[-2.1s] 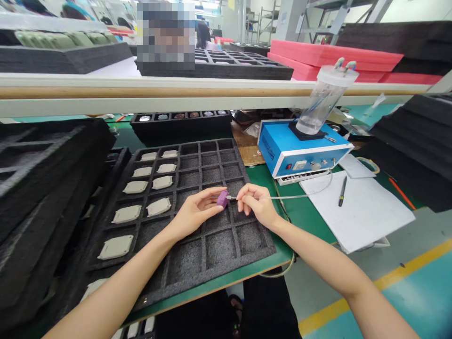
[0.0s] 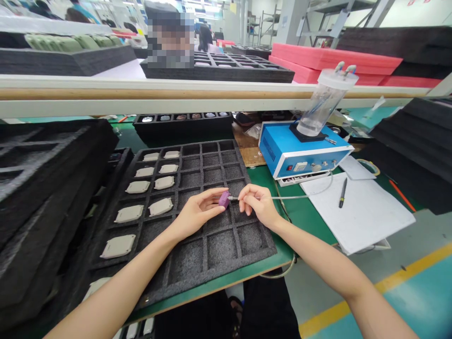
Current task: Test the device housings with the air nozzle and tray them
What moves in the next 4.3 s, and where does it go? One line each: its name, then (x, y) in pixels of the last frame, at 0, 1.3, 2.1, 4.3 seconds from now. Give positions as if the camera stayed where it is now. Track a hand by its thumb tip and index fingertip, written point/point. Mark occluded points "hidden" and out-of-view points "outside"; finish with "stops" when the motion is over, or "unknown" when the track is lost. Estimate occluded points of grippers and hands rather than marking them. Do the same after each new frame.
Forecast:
purple device housing: (224, 200) (224, 199) (215, 194) hidden
metal air nozzle on clear tube: (234, 199) (233, 198) (243, 188) hidden
left hand: (226, 208)/(229, 190) (226, 208)/(229, 190) (210, 190)/(221, 184) (217, 42)/(223, 43)
right hand: (243, 198)/(241, 201) (244, 199)/(241, 201) (254, 191)/(251, 193) unknown

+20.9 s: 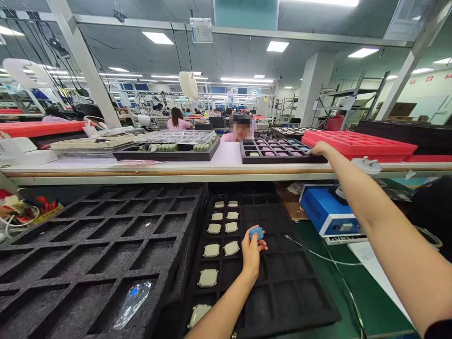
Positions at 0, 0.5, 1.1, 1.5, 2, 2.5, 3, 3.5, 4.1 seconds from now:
blue device housing: (256, 234) (256, 229) (275, 234) (279, 241) (280, 246) (282, 249) (266, 239) (267, 251) (267, 268)
blue device housing: hidden (276, 242) (280, 262) (280, 262) (280, 262) (280, 262) (280, 262) (281, 262) (281, 247)
left hand: (258, 230)/(259, 226) (261, 229)/(257, 229) (279, 240)/(276, 236) (280, 246)/(280, 239) (281, 247)/(280, 238) (286, 251)/(284, 243) (269, 234)/(266, 229) (283, 263)/(279, 263) (282, 248)/(279, 244)

